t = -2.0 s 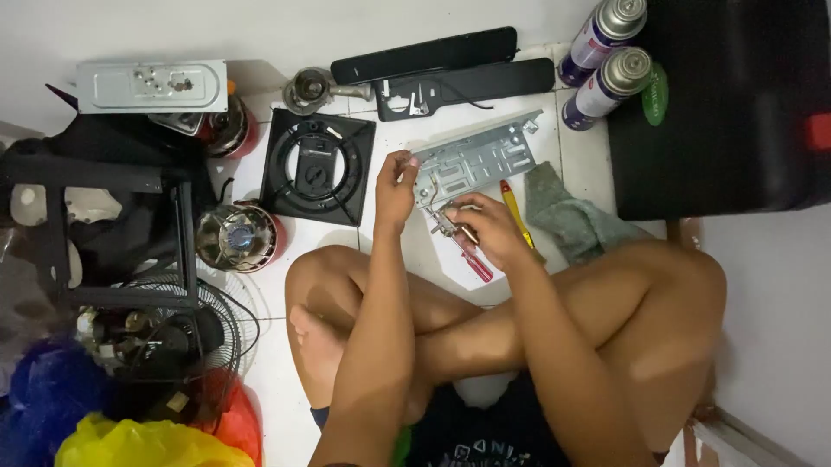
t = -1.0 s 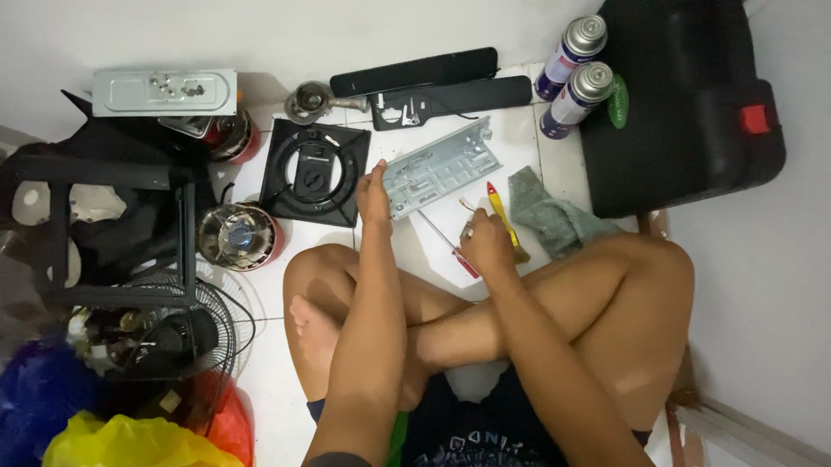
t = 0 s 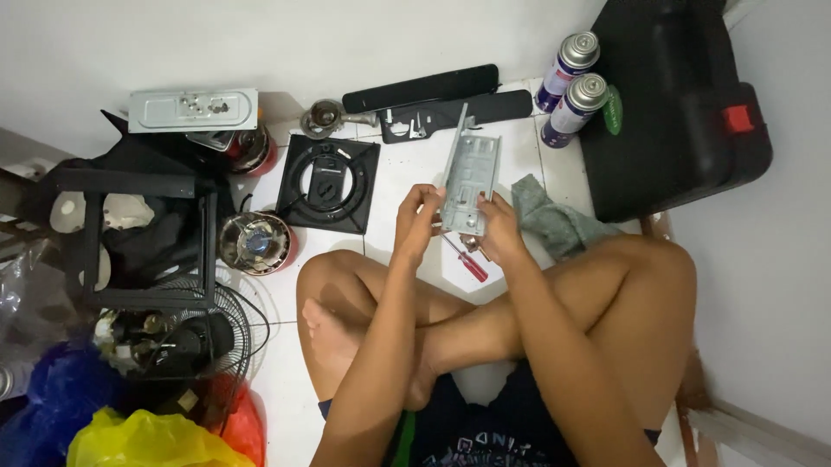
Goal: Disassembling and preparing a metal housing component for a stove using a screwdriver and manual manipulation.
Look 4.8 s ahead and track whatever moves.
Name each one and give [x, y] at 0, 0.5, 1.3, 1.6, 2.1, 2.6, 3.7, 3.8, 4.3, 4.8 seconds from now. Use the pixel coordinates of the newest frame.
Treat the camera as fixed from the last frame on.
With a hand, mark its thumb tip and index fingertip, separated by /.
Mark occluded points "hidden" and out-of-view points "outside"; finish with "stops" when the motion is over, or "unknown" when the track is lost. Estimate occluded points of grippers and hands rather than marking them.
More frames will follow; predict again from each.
silver stamped metal housing plate: [470, 176] [444, 194] [455, 190] [454, 192] [432, 209] [455, 200] [449, 198] [438, 203] [446, 210] [446, 211]
left hand: [441, 189]/[440, 197] [413, 174]/[413, 184] [411, 182]/[423, 187] [415, 181]/[426, 187] [399, 175]/[407, 189] [417, 174]/[428, 186] [404, 174]/[437, 185] [400, 158]/[431, 175] [410, 166]/[419, 179] [413, 168]/[415, 178]
right hand: [480, 197]/[477, 195] [459, 211]/[460, 212] [470, 203]/[469, 206] [469, 202]/[470, 209] [456, 219]/[454, 216] [487, 182]/[481, 198] [486, 190]/[470, 186] [477, 191]/[460, 184] [485, 183]/[463, 188] [476, 179]/[467, 191]

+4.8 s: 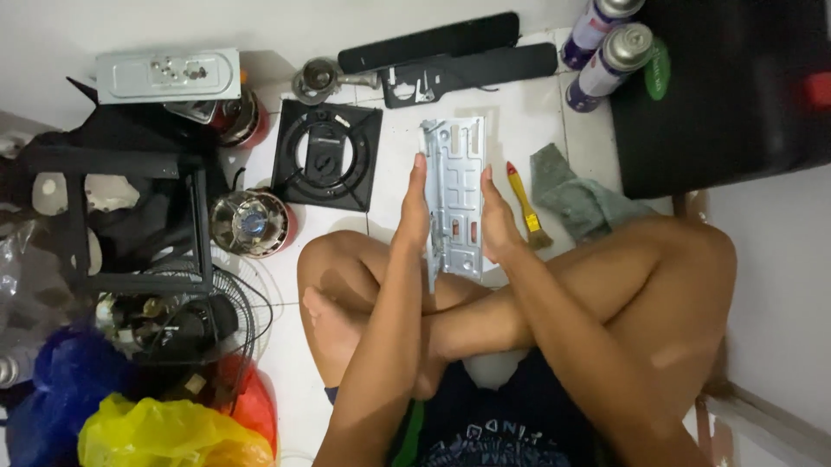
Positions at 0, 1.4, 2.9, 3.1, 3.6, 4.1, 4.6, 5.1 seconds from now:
silver stamped metal housing plate: [453, 196] [445, 195] [450, 196] [449, 196] [438, 197] [438, 192] [439, 189] [437, 181]
left hand: [416, 152]/[419, 158] [405, 147]/[412, 149] [414, 152]/[420, 157] [414, 151]/[420, 158] [392, 144]/[416, 162] [421, 152]/[409, 163] [431, 155]/[401, 160] [427, 154]/[390, 160]
right hand: [488, 161]/[478, 169] [475, 153]/[471, 167] [477, 156]/[471, 169] [476, 156]/[473, 167] [465, 183]/[458, 177] [435, 230]/[447, 216] [425, 251]/[459, 210] [429, 264]/[467, 203]

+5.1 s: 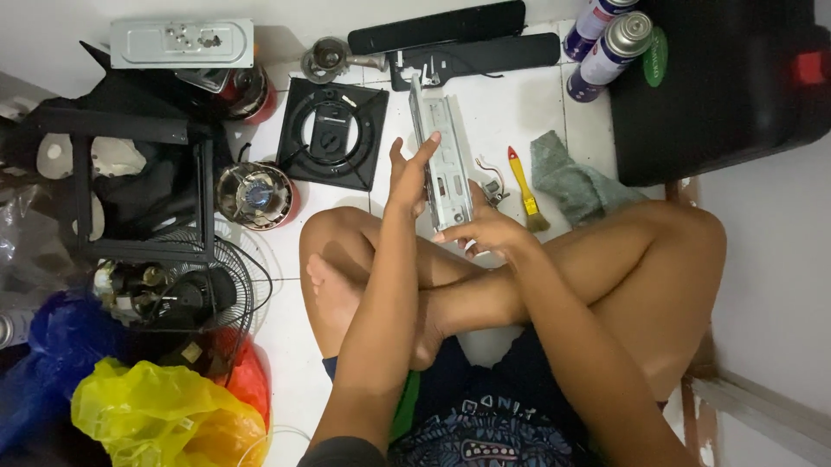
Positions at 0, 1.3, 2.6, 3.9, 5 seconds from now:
silver stamped metal housing plate: [444, 161] [432, 145] [432, 144] [390, 126] [370, 126]
left hand: [436, 132]/[399, 141] [410, 114]/[404, 134] [408, 111]/[404, 131] [374, 124]/[384, 128] [355, 138]/[374, 130]
right hand: [434, 238]/[471, 185] [441, 235]/[474, 158] [428, 234]/[470, 162] [445, 204]/[440, 205] [438, 206]/[435, 206]

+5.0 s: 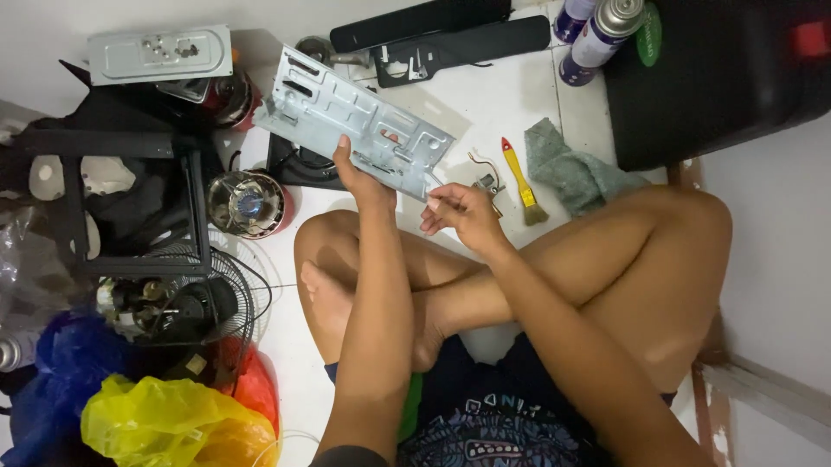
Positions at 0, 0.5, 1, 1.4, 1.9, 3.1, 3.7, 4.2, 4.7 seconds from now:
silver stamped metal housing plate: [356, 123] [371, 128] [379, 135] [378, 138] [390, 128] [414, 131] [420, 128] [387, 134] [372, 136]
left hand: [341, 136]/[360, 126] [345, 126]/[372, 127] [354, 122]/[381, 127] [355, 114]/[381, 124] [380, 128]/[371, 128] [420, 137]/[405, 130] [423, 142]/[408, 132] [374, 130]/[364, 130] [333, 124]/[356, 128]
right hand: [431, 201]/[428, 201] [432, 225]/[436, 195] [427, 231]/[443, 180] [435, 226]/[436, 207] [427, 210]/[439, 211] [436, 206]/[449, 209] [437, 210]/[450, 216] [461, 199]/[456, 181] [487, 185]/[508, 169]

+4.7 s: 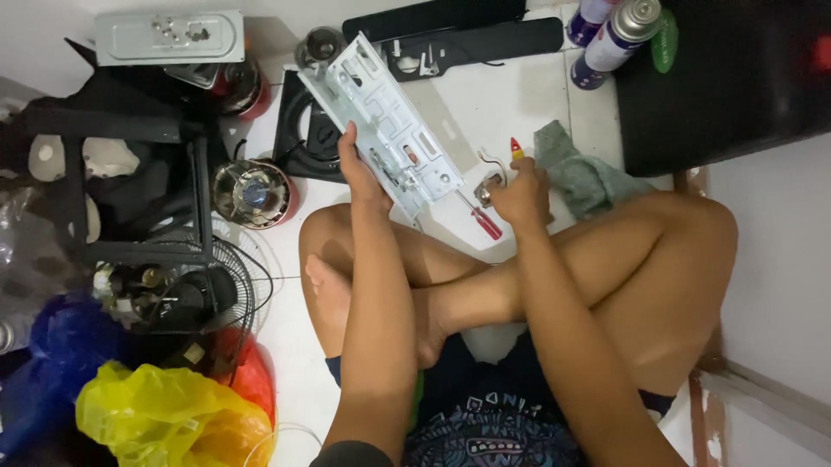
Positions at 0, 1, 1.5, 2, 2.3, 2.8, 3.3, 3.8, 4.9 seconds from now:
silver stamped metal housing plate: [382, 127] [438, 149] [475, 158] [474, 153] [459, 149] [454, 171] [452, 171] [457, 177] [472, 180]
metal gas valve regulator with thin tube: [488, 189] [502, 175] [509, 170] [510, 186] [501, 194] [504, 188] [496, 208] [488, 219] [477, 216]
left hand: [344, 114]/[364, 119] [426, 147]/[413, 135] [461, 160]/[451, 140] [464, 154]/[450, 138] [430, 137]/[434, 141] [441, 140]/[437, 161] [429, 134]/[427, 150] [450, 142]/[440, 161] [472, 145]/[453, 154]
right hand: [493, 182]/[514, 167] [508, 160]/[514, 167] [518, 171]/[519, 160] [498, 208]/[508, 166] [490, 215]/[498, 174] [496, 203]/[518, 164] [490, 226]/[498, 176] [486, 236]/[484, 199] [476, 236]/[472, 200]

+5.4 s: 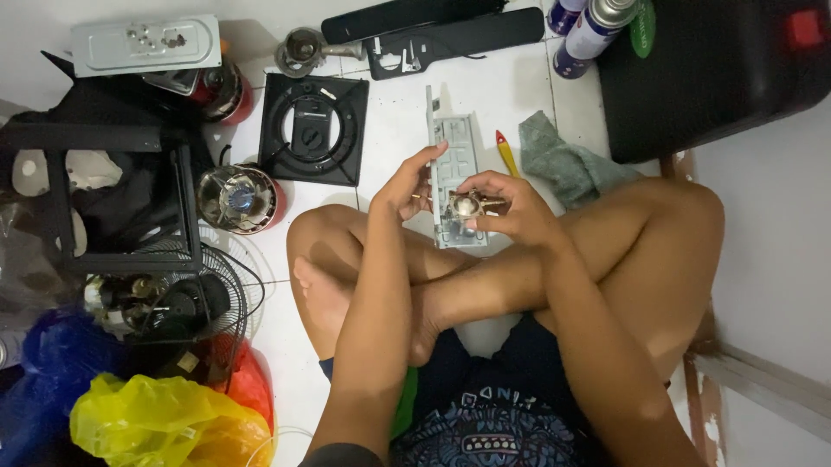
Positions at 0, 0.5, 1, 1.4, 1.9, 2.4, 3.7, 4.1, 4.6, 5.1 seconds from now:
silver stamped metal housing plate: [456, 175] [436, 153] [440, 154] [441, 153] [440, 149] [441, 148] [444, 138] [465, 113] [468, 126] [465, 132]
metal gas valve regulator with thin tube: [466, 206] [458, 207] [456, 205] [454, 206] [457, 199] [456, 199] [447, 196] [465, 179] [474, 172] [475, 167]
left hand: [441, 140]/[450, 167] [429, 130]/[411, 137] [432, 133]/[417, 137] [430, 132]/[418, 135] [425, 131]/[415, 131] [429, 132]/[415, 132] [402, 130]/[423, 136] [415, 135]/[447, 125] [454, 144]/[440, 123] [456, 136]/[432, 124]
right hand: [467, 229]/[461, 192] [462, 229]/[454, 190] [460, 223]/[451, 185] [462, 220]/[455, 172] [463, 216]/[469, 164] [461, 213]/[465, 173] [454, 223]/[459, 171] [467, 208]/[483, 151] [475, 196]/[484, 149] [480, 188]/[487, 146]

